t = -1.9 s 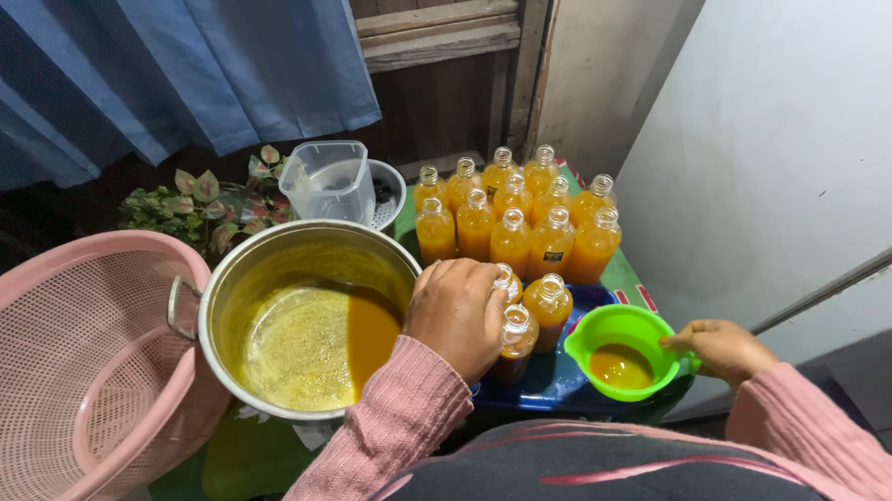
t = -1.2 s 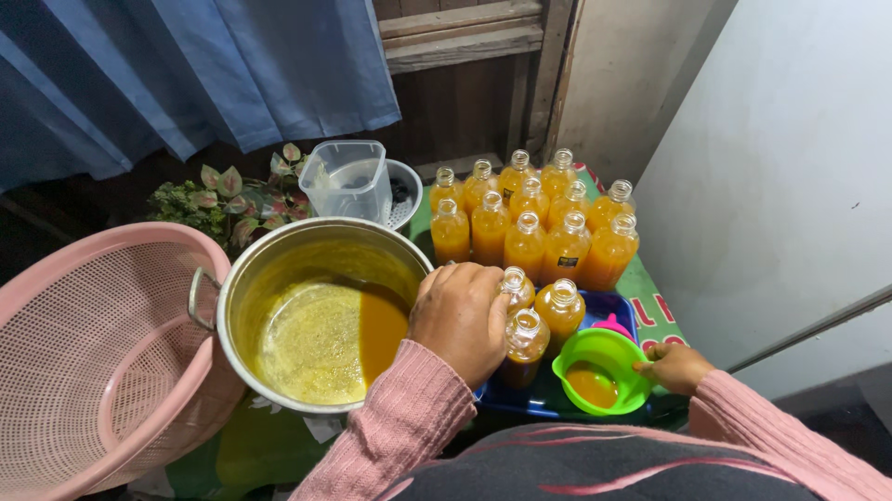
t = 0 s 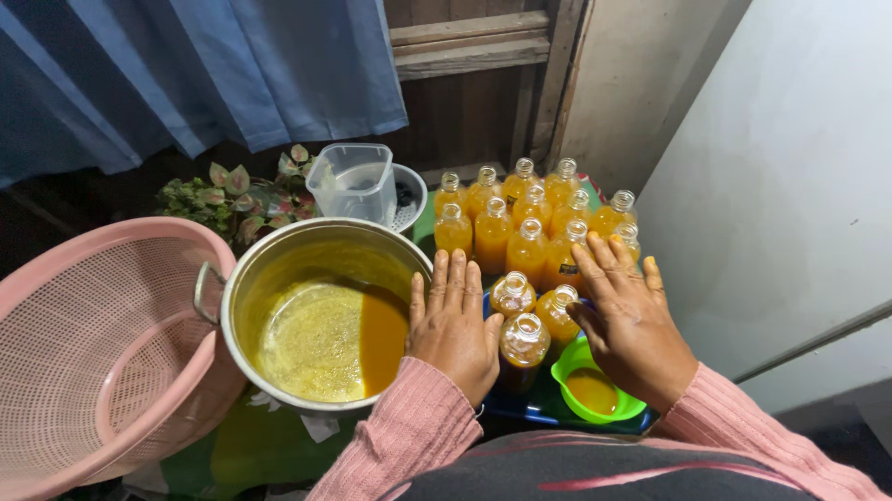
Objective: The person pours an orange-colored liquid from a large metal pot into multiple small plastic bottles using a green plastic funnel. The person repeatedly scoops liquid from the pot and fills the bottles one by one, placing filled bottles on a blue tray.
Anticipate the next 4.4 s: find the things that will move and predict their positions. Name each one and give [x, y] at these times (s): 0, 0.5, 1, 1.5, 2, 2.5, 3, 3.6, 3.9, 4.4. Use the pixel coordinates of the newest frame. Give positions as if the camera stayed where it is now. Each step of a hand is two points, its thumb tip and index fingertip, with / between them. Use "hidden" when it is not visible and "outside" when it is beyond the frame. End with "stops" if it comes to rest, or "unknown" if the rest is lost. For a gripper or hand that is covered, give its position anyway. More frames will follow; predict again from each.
bottle of orange liquid: [521, 351] [512, 344] [508, 346] [511, 318] [478, 191] [479, 227] [477, 244] [484, 235] stops
left hand: [496, 318]/[466, 263] [466, 308]/[440, 258] [462, 301]/[438, 254] [463, 282]/[440, 235] [444, 244]/[428, 198] [442, 250]/[430, 209] [448, 249]/[431, 210] [459, 244]/[442, 205] [483, 246]/[468, 204] [495, 275]/[479, 232]
right hand: [573, 311]/[579, 247] [531, 346]/[528, 304] [521, 346]/[523, 315] [533, 295]/[542, 270] [517, 166]/[535, 139] [499, 219]/[514, 195] [482, 238]/[490, 217] [490, 241]/[492, 213] [550, 232]/[552, 217] [527, 294]/[523, 261]

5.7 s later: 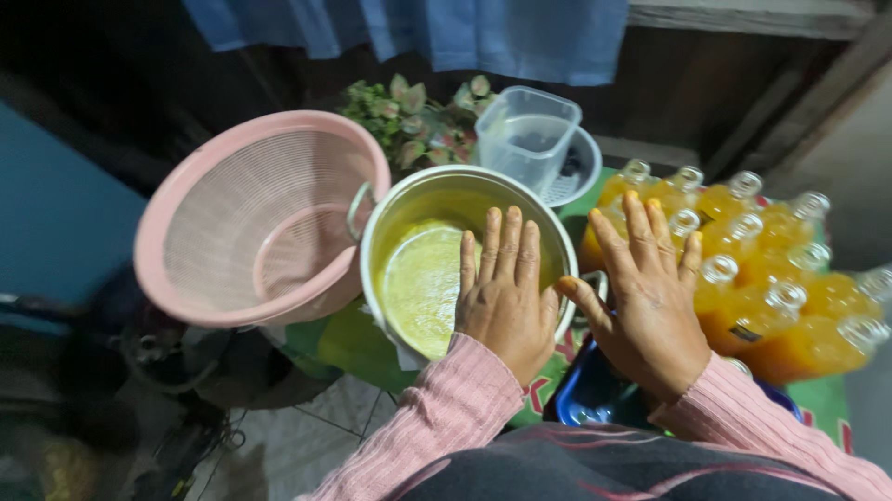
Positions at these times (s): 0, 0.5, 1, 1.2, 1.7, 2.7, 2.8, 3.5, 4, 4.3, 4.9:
pink plastic colander: [262, 218] [262, 218] [262, 218] [262, 218] [262, 218] [281, 216] [272, 214] [169, 212] [34, 201] [31, 202] [161, 262]
left hand: [554, 291]/[526, 220] [392, 252]/[348, 200] [223, 209]/[232, 202] [190, 200]/[211, 206] [177, 201]/[173, 199] [200, 278]/[176, 274] [192, 278]/[168, 275] [94, 305]/[75, 301] outside outside [108, 330]/[102, 329]
right hand: [565, 285]/[597, 213] [428, 247]/[445, 175] [299, 211]/[296, 223] [309, 186]/[305, 196] [316, 163]/[313, 183] [344, 256]/[347, 271] [335, 259]/[340, 266] [263, 230]/[263, 238] [133, 174]/[146, 191] [114, 188]/[131, 200] [242, 265]/[248, 272]

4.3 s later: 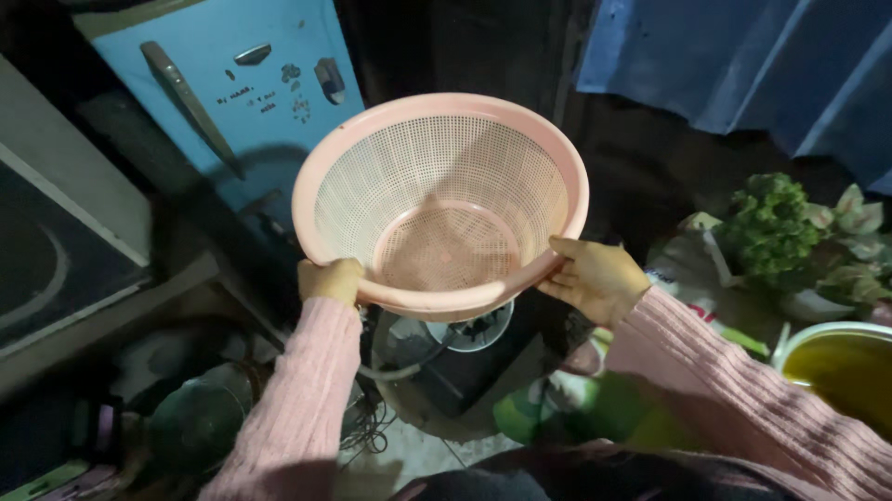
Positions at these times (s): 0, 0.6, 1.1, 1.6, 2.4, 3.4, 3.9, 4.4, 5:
pink plastic colander: [440, 206] [444, 287] [428, 295] [419, 304] [431, 295] stops
left hand: [355, 261]/[348, 255] [383, 337]/[372, 330] [365, 345]/[348, 343] [355, 359]/[335, 361] [383, 280]/[356, 244] [774, 385]/[784, 299] outside outside outside
right hand: [557, 238]/[544, 251] [531, 335]/[528, 343] [493, 351]/[493, 352] [468, 332]/[483, 336] [468, 277]/[505, 234] [778, 409]/outside outside outside outside

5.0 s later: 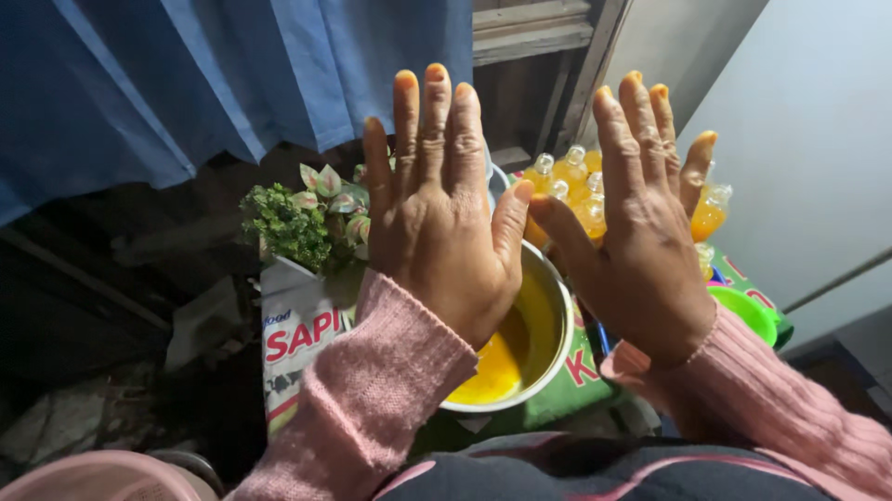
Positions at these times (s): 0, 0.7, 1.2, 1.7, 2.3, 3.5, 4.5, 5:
large metal pot: [481, 327] [481, 327] [481, 327] [471, 312] [434, 336] [396, 343] stops
left hand: [523, 179]/[456, 80] [548, 171]/[491, 98] [479, 245]/[454, 228] [375, 318]/[360, 319] [310, 316]/[296, 326] [562, 220]/[521, 160] [707, 213]/[663, 162] [693, 211]/[655, 155]
right hand: [538, 211]/[607, 99] [612, 177]/[664, 91] [576, 233]/[581, 182] [540, 260]/[537, 258] [505, 274]/[505, 277] [655, 235]/[708, 166] [786, 186]/[833, 108] [758, 204]/[803, 129]

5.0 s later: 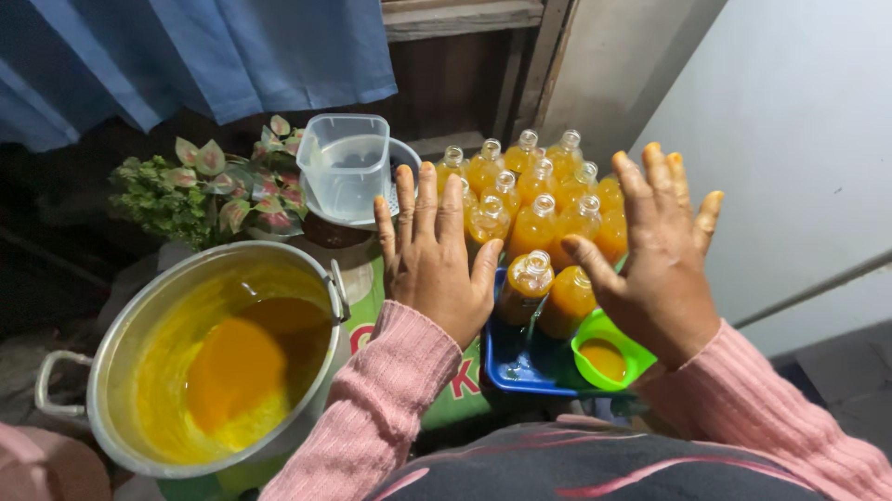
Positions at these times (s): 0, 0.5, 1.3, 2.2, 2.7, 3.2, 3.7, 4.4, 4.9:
green plastic measuring cup: [613, 352] [613, 352] [613, 352] [614, 344] [555, 349] [512, 350] stops
blue plastic tray: [555, 351] [555, 351] [571, 333] [556, 339] [501, 346] [463, 348] [486, 307] stops
bottle of orange liquid: [525, 288] [525, 288] [525, 288] [519, 280] [454, 297] [412, 302] hidden hidden hidden
bottle of orange liquid: [567, 301] [567, 301] [567, 301] [568, 293] [504, 303] [462, 307] [468, 301] stops
small pink funnel: [624, 297] [624, 297] [624, 297] [613, 298] [555, 300] [515, 300] stops
left hand: [493, 247]/[449, 179] [493, 290]/[485, 287] [504, 341]/[500, 338] [481, 352]/[486, 353] [426, 378]/[437, 375] [393, 391]/[395, 387] [424, 262]/[405, 207] [490, 252]/[445, 178] [479, 232]/[425, 170]
right hand: [570, 246]/[621, 162] [679, 255]/[716, 226] [657, 340]/[651, 350] [639, 354]/[644, 356] [581, 351]/[589, 351] [538, 347]/[552, 345] [539, 233]/[598, 163] [536, 247]/[583, 162] [548, 246]/[549, 211]

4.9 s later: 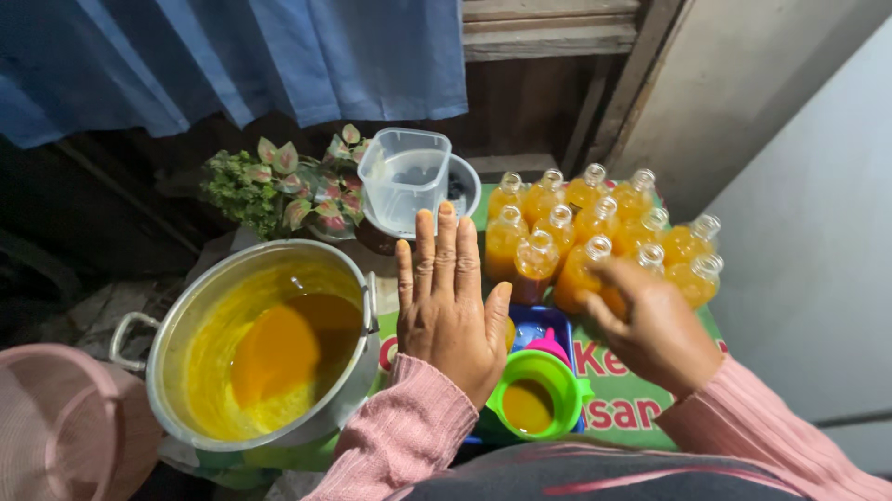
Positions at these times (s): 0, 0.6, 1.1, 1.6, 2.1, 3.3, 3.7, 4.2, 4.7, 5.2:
green plastic measuring cup: [537, 395] [534, 394] [579, 353] [645, 222] [587, 160] [556, 156] [554, 154] [550, 152] [546, 147] [540, 145]
left hand: [503, 286]/[459, 217] [501, 271]/[470, 208] [510, 262]/[480, 198] [520, 261]/[486, 197] [501, 225]/[469, 165] [488, 198]/[466, 158] stops
right hand: [582, 303]/[591, 266] [566, 399]/[581, 395] [619, 340]/[634, 345] [701, 197]/[708, 220] [617, 137]/[642, 154] [557, 141]/[585, 128] [552, 139]/[576, 127] [546, 141]/[567, 127] [536, 142]/[559, 118] [524, 145]/[539, 112]

